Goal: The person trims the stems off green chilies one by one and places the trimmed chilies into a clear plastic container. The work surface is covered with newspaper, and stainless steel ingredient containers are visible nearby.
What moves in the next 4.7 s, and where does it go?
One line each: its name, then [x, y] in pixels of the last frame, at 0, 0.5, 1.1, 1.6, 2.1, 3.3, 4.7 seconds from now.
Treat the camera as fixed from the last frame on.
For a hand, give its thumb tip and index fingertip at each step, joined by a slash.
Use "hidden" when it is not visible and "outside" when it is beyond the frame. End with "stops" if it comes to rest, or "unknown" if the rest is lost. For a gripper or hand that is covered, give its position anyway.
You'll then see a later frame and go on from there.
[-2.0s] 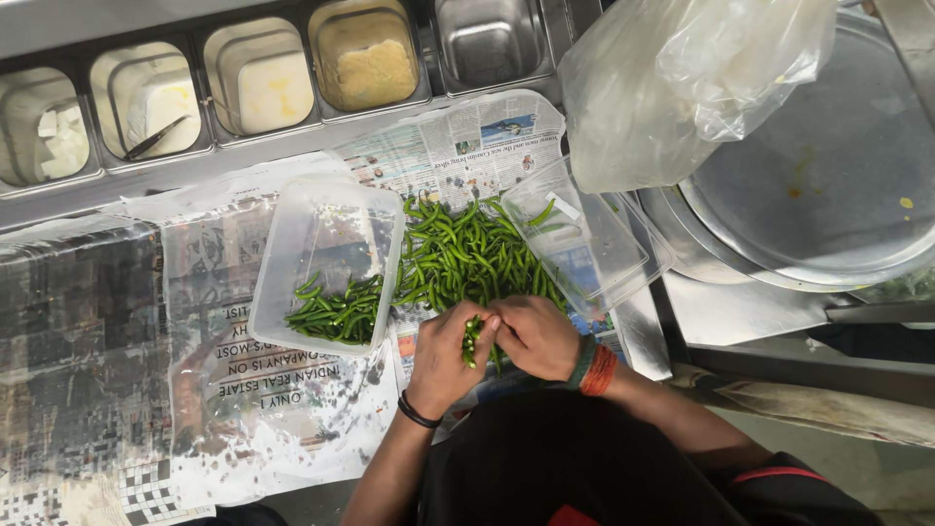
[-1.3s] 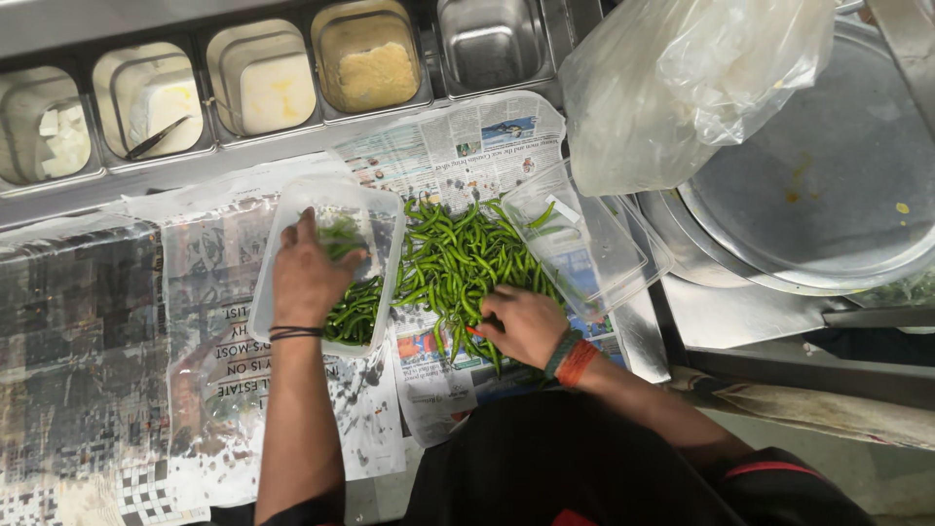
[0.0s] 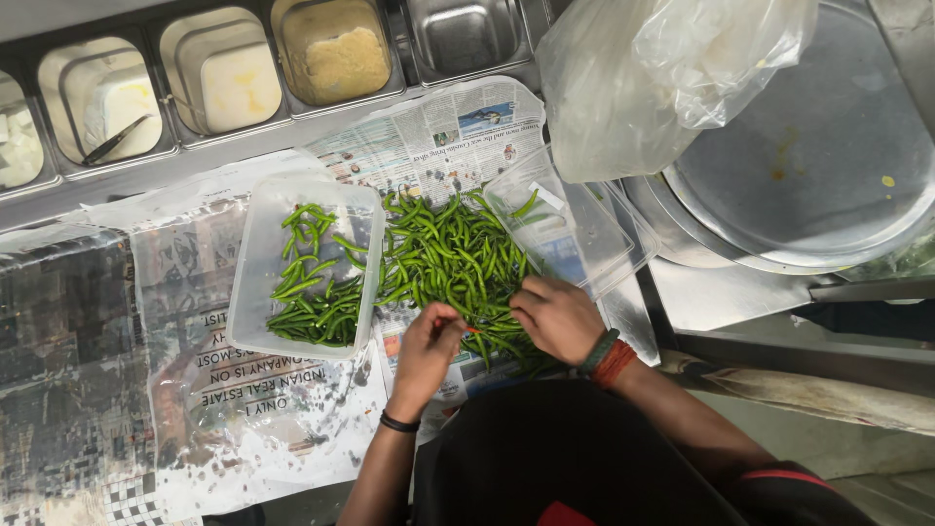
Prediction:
handful of green chilies: hidden hidden [469, 301] [481, 309] [453, 309] [449, 310] [483, 296]
left hand: [462, 321]/[461, 320] [492, 302]/[491, 295] [480, 307]/[481, 293] [494, 307]/[486, 307] [463, 309]/[480, 306] [479, 304]/[467, 308] [509, 300]/[493, 283]
right hand: [514, 315]/[517, 307] [503, 305]/[507, 304] [505, 307]/[509, 297] [494, 291]/[499, 292] [513, 218]/[518, 215] [487, 271]/[493, 267] [504, 279]/[501, 276]

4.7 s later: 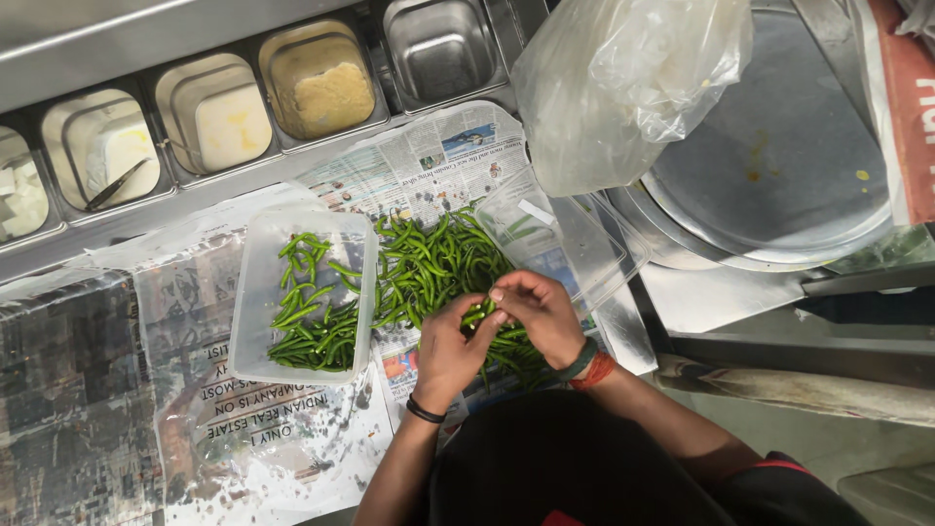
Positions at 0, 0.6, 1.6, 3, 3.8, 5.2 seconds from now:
handful of green chilies: [476, 313] [481, 324] [458, 326] hidden hidden hidden
handful of green chilies: hidden hidden hidden [501, 286] [483, 298] [459, 304]
left hand: [502, 315]/[486, 299] [480, 319]/[476, 307] [479, 316]/[482, 334] [501, 293]/[501, 280] [483, 306]/[487, 308] [478, 294]/[472, 298]
right hand: [496, 295]/[493, 292] [486, 304]/[484, 298] [476, 305]/[496, 311] [511, 276]/[506, 277] [491, 277]/[503, 286] [510, 280]/[523, 294]

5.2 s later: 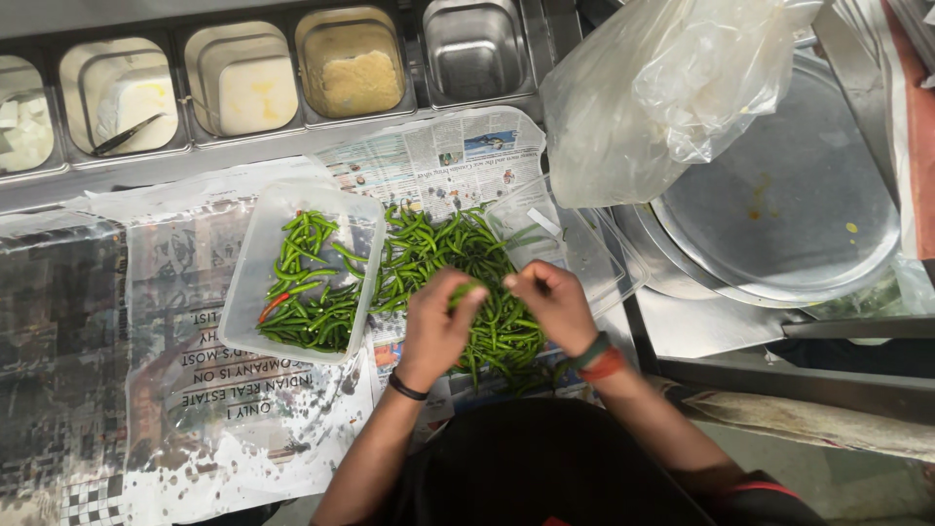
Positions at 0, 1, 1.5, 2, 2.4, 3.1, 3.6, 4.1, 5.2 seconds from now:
handful of green chilies: [460, 295] [483, 319] [422, 297] [486, 304] [483, 316] [492, 309] [466, 302] [466, 308] [453, 312]
left hand: [481, 288]/[473, 291] [499, 324]/[492, 312] [432, 301]/[439, 291] [497, 310]/[486, 295] [485, 317]/[481, 310] [492, 321]/[485, 310] [476, 301]/[482, 306] [486, 304]/[475, 303] [481, 306]/[473, 311]
right hand: [510, 279]/[521, 294] [499, 298]/[499, 311] [492, 320]/[489, 298] [510, 287]/[508, 286] [495, 306]/[503, 307] [496, 285]/[508, 307] [495, 290]/[519, 291] [493, 292]/[500, 280] [490, 294]/[509, 312]

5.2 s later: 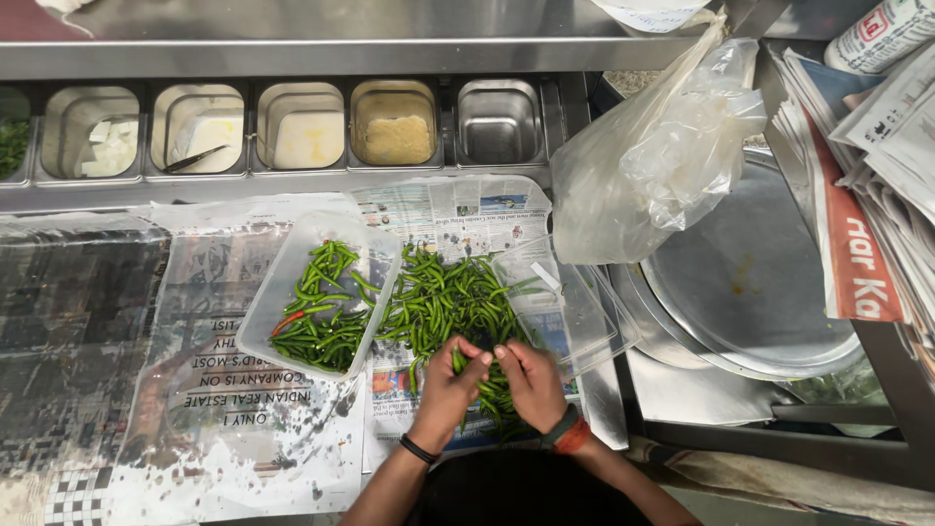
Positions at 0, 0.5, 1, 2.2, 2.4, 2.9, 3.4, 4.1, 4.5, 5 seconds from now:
handful of green chilies: [460, 361] [347, 295] hidden hidden hidden hidden hidden hidden hidden hidden
handful of green chilies: hidden hidden [489, 344] [467, 352] [465, 360] [468, 385] hidden hidden hidden hidden
left hand: [487, 358]/[479, 362] [369, 290]/[358, 286] [495, 349]/[494, 335] [470, 334]/[471, 343] [468, 340]/[468, 346] [478, 356]/[475, 370] [445, 316]/[440, 317] [425, 297]/[425, 291] [476, 330]/[474, 320] [492, 349]/[474, 326]
right hand: [497, 348]/[513, 368] [504, 323]/[505, 302] [500, 337]/[499, 335] [478, 366]/[481, 366] [474, 374]/[477, 377] [478, 399]/[488, 410] [488, 351]/[511, 371] [491, 374]/[517, 373] [487, 324]/[488, 320] [495, 326]/[499, 334]

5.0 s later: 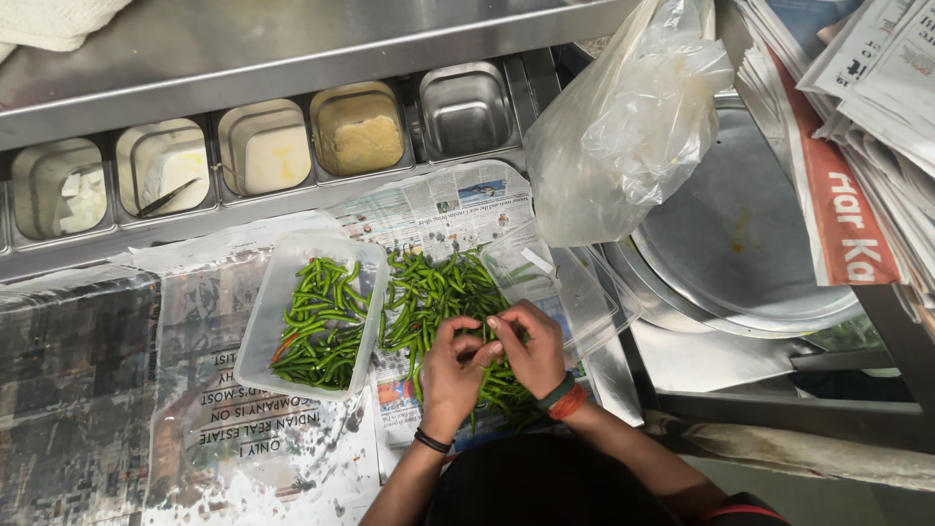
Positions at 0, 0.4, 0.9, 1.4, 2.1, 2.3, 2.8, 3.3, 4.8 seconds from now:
left hand: [496, 349]/[476, 327] [501, 362]/[468, 337] [503, 369]/[495, 359] [365, 312]/[354, 298] [483, 335]/[482, 325] [498, 359]/[495, 345] [481, 355]/[491, 358] [480, 359]/[475, 350] [498, 358]/[488, 355]
right hand: [497, 325]/[502, 332] [506, 331]/[493, 341] [497, 334]/[498, 350] [490, 356]/[485, 342] [496, 337]/[505, 334] [493, 345]/[516, 355] [510, 320]/[525, 332] [488, 339]/[491, 330] [495, 341]/[507, 359]

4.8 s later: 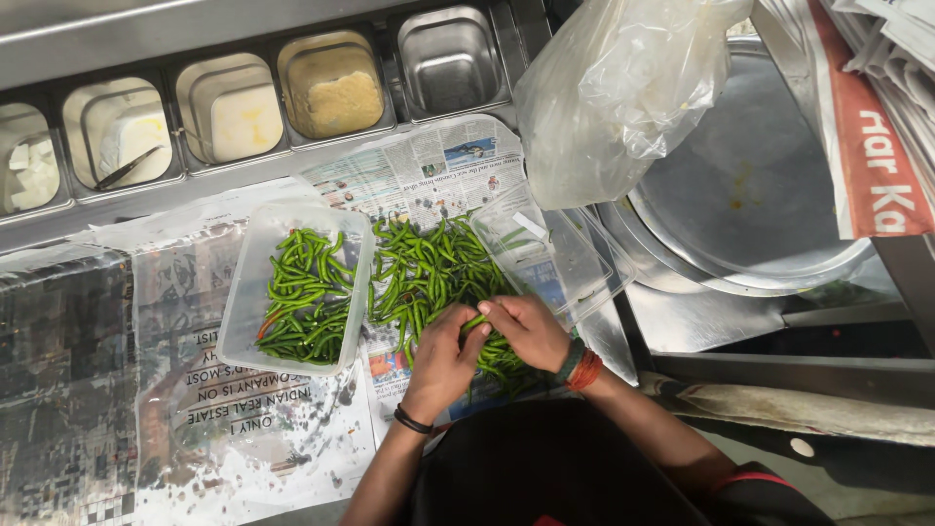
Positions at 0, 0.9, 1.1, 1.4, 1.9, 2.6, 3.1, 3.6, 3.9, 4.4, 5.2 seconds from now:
handful of green chilies: hidden [463, 310] [457, 312] [449, 331] [435, 337] [452, 329] [430, 324] [470, 332] [475, 334] [335, 290] hidden
left hand: [486, 326]/[477, 323] [465, 323]/[461, 305] [466, 296]/[474, 306] [451, 303]/[458, 317] [462, 332]/[454, 328] [462, 317]/[468, 330] [456, 324]/[447, 322] [488, 332]/[473, 320] [480, 341]/[473, 327] [345, 293]/[338, 285] [475, 320]/[475, 319]
right hand: [482, 308]/[495, 326] [485, 316]/[495, 308] [472, 332]/[484, 327] [477, 329]/[503, 330] [488, 333]/[490, 327] [499, 270]/[517, 274] [467, 322]/[470, 312] [489, 312]/[488, 328] [478, 317]/[493, 335] [449, 277]/[450, 265] [483, 298]/[488, 299]

